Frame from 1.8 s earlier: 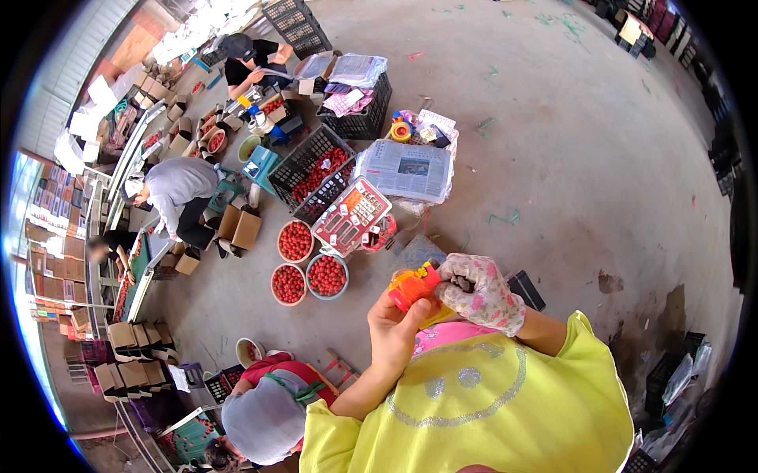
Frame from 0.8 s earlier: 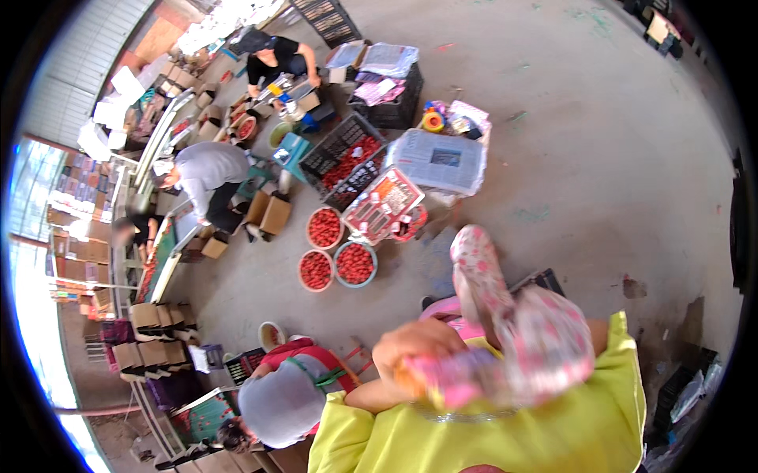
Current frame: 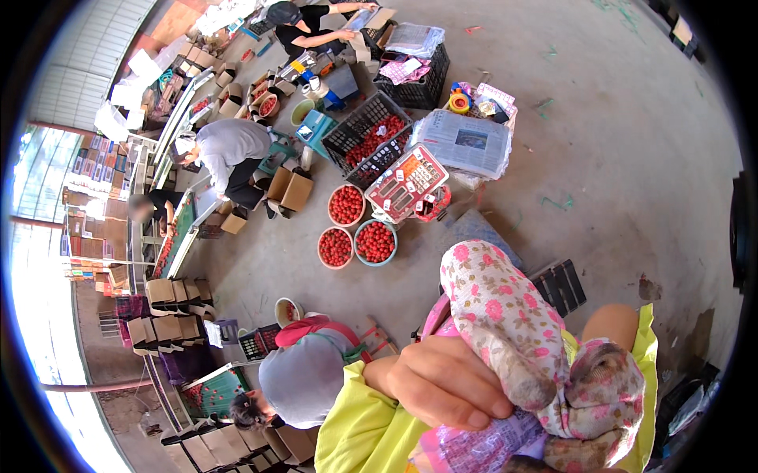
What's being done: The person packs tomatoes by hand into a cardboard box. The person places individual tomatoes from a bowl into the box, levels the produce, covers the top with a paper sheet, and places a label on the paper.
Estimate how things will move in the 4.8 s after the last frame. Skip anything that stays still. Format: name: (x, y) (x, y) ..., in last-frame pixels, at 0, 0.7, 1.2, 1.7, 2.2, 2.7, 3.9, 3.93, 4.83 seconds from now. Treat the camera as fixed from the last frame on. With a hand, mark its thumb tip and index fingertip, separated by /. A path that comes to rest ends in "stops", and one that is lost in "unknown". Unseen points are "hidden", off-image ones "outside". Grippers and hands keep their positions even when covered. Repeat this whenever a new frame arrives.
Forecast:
orange-red snack wrapper: (471, 447) (479, 275) (466, 285) (471, 296) (476, 306) hidden (480, 329) (480, 331) (481, 300)
left hand: (476, 425)/(473, 423) (481, 282)/(468, 256) (478, 279)/(472, 280) (481, 275)/(481, 281) (483, 309)/(482, 308) (486, 313)/(483, 314) (487, 314)/(482, 322) (488, 314)/(483, 321) (485, 308)/(486, 304)
right hand: (476, 380)/(484, 370) (506, 279)/(509, 268) (486, 293)/(489, 282) (491, 290)/(484, 279) (494, 319)/(493, 308) (491, 321)/(490, 311) (499, 322)/(493, 311) (499, 324)/(491, 311) (496, 322)/(485, 298)

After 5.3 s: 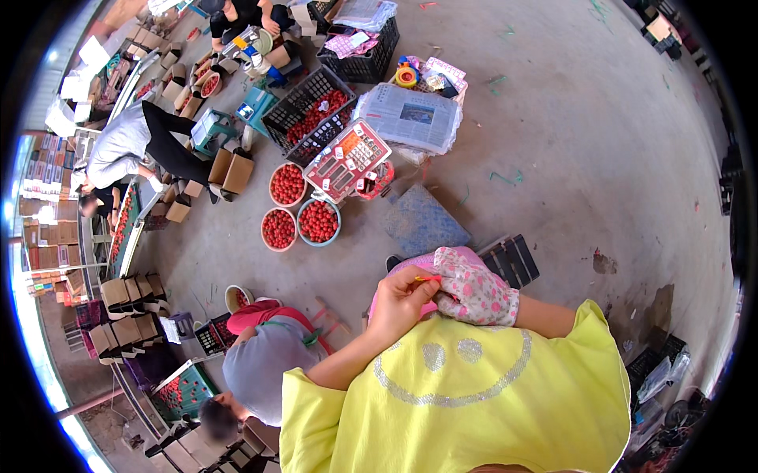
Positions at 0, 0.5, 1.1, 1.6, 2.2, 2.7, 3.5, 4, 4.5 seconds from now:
orange-red snack wrapper: (428, 280) (399, 262) (271, 158) hidden hidden hidden hidden hidden hidden
left hand: (433, 281)/(434, 283) (403, 255)/(407, 258) (272, 158)/(276, 157) (297, 188)/(296, 188) (404, 262)/(408, 240) (433, 299)/(434, 284) (373, 269)/(383, 269) (394, 270)/(402, 272) (452, 290)/(454, 287)
right hand: (437, 304)/(426, 287) (425, 290)/(418, 275) (349, 231)/(349, 225) (350, 228)/(349, 217) (417, 230)/(417, 224) (442, 221)/(443, 219) (349, 175)/(346, 171) (375, 187)/(368, 186) (484, 259)/(485, 259)

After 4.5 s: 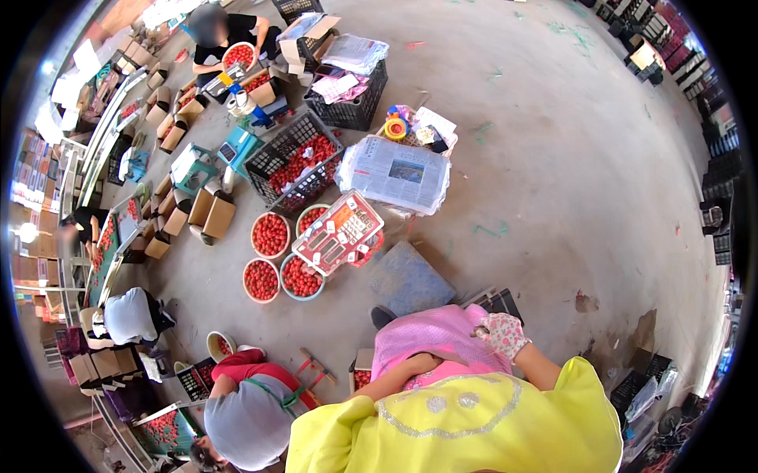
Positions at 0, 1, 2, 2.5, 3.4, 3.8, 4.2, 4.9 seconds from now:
left hand: (445, 358)/(446, 353) (412, 386)/(405, 383) (448, 392)/(439, 392) (425, 368)/(417, 365) (435, 336)/(420, 335) (446, 338)/(443, 328) (444, 337)/(446, 329) (437, 345)/(432, 333)
right hand: (478, 333)/(479, 332) (510, 374)/(513, 367) (482, 307)/(485, 304) (478, 325)/(481, 323) (423, 318)/(418, 324) (444, 316)/(441, 329) (448, 296)/(445, 306) (447, 294)/(443, 280)

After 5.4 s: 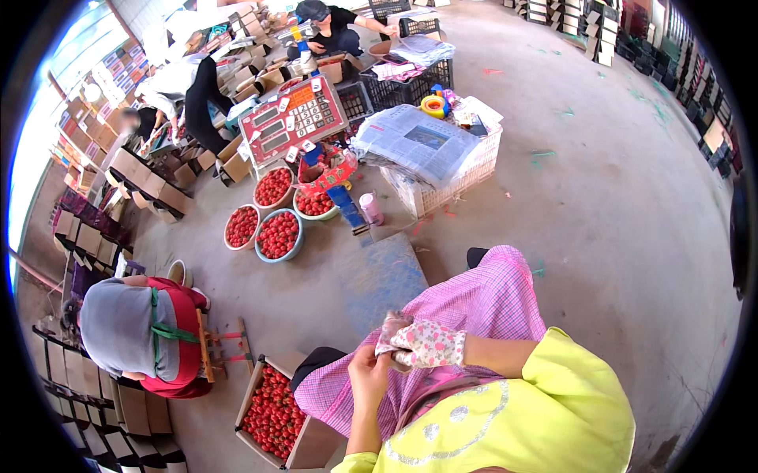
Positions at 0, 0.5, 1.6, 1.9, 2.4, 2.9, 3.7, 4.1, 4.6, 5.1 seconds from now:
clear plastic biscuit packet: (464, 118) (464, 118) (464, 118) (464, 118) (464, 118) (467, 126) (447, 171) (464, 209) (475, 238) (472, 224)
waffle biscuit: hidden hidden hidden hidden hidden hidden (442, 196) (456, 234) (454, 237) (453, 240)
left hand: (387, 352)/(385, 351) (399, 354)/(399, 340) (379, 290)/(366, 268) (391, 271)/(386, 262) (451, 274)/(445, 259) (463, 268)/(463, 256) (427, 211)/(423, 191) (446, 243)/(444, 229) (452, 264)/(449, 248) (439, 243)/(441, 231)
right hand: (395, 359)/(389, 353) (398, 348)/(389, 339) (408, 376)/(404, 374) (415, 361)/(415, 356) (473, 149)/(473, 150) (477, 129)/(485, 128) (464, 189)/(463, 181) (468, 232)/(460, 212) (480, 246)/(473, 235) (480, 239)/(475, 234)

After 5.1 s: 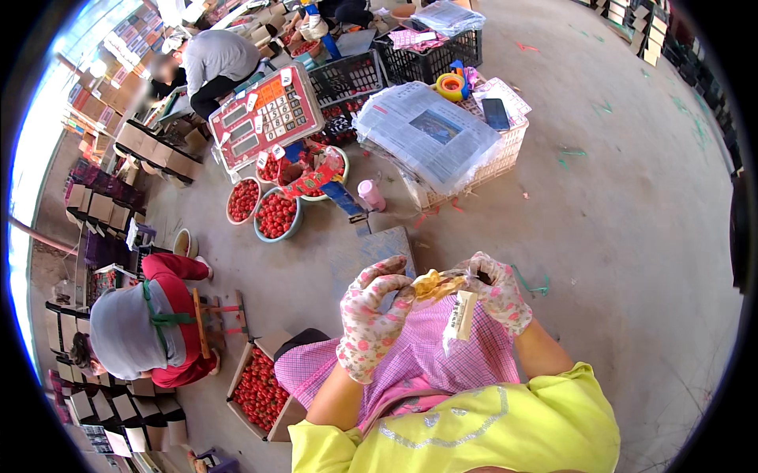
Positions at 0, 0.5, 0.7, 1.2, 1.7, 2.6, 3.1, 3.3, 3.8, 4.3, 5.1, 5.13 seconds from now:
clear plastic biscuit packet: (442, 287) (456, 265) (471, 234) (512, 122) (506, 117) hidden hidden hidden hidden hidden hidden hidden
waffle biscuit: (426, 285) (463, 411) (457, 398) (427, 258) (444, 237) hidden hidden hidden hidden hidden hidden hidden
cardboard box of tomatoes: (262, 390) (262, 390) (262, 390) (262, 390) (262, 390) (262, 390) (276, 381) (277, 381) (293, 366) (291, 364) (290, 346) (292, 340)
left hand: (405, 292)/(409, 280) (413, 409)/(423, 394) (412, 368)/(420, 349) (423, 246)/(436, 228) (430, 220)/(449, 204) (288, 404)/(285, 400) (267, 421)/(260, 423) (265, 419)/(262, 421) (271, 385)/(263, 384) (276, 376)/(266, 374) (276, 390)/(277, 393) (275, 382)/(275, 385)
right hand: (463, 282)/(459, 275) (476, 259)/(474, 257) (491, 237)/(488, 229) (523, 138)/(524, 136) (521, 131)/(523, 131) (316, 296)/(306, 294) (305, 354)/(310, 339) (304, 352)/(309, 333) (304, 313)/(303, 298) (309, 316)/(310, 299) (319, 294)/(323, 280) (330, 289)/(332, 274)

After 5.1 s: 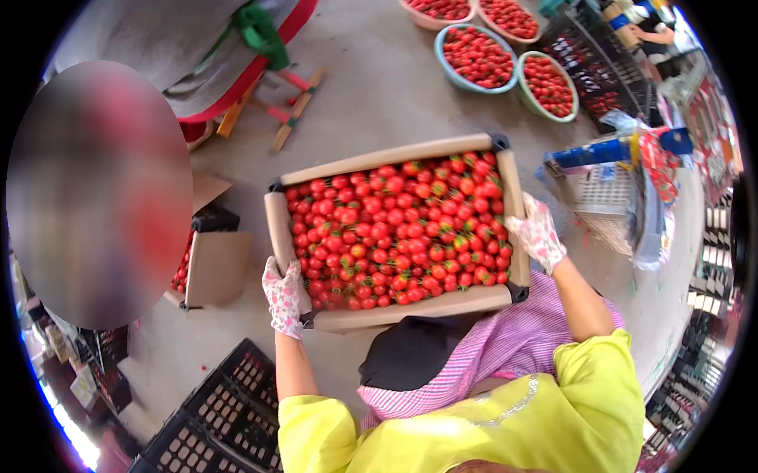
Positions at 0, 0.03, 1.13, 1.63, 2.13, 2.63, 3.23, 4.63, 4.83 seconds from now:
cardboard box of tomatoes: (398, 232) (411, 230) (521, 239) stops
blue bowl of tomatoes: (477, 58) (477, 58) (477, 58) (477, 58) (477, 58) (473, 60) (441, 105) (545, 364) (541, 354)
left hand: (297, 261)/(293, 263) (309, 253)/(302, 253) (472, 352)/(483, 326) (404, 383)/(400, 377) (334, 196)/(331, 192) (446, 84)/(446, 85) (404, 134)/(403, 128) (470, 326)/(474, 330) (478, 308)/(482, 302)
right hand: (509, 220)/(512, 201) (523, 227)/(526, 208) (495, 367)/(499, 361) (496, 399)/(497, 395) (597, 358)/(594, 356) (594, 347)/(593, 346) (595, 343)/(593, 341) (570, 353)/(563, 321) (566, 341)/(559, 314)

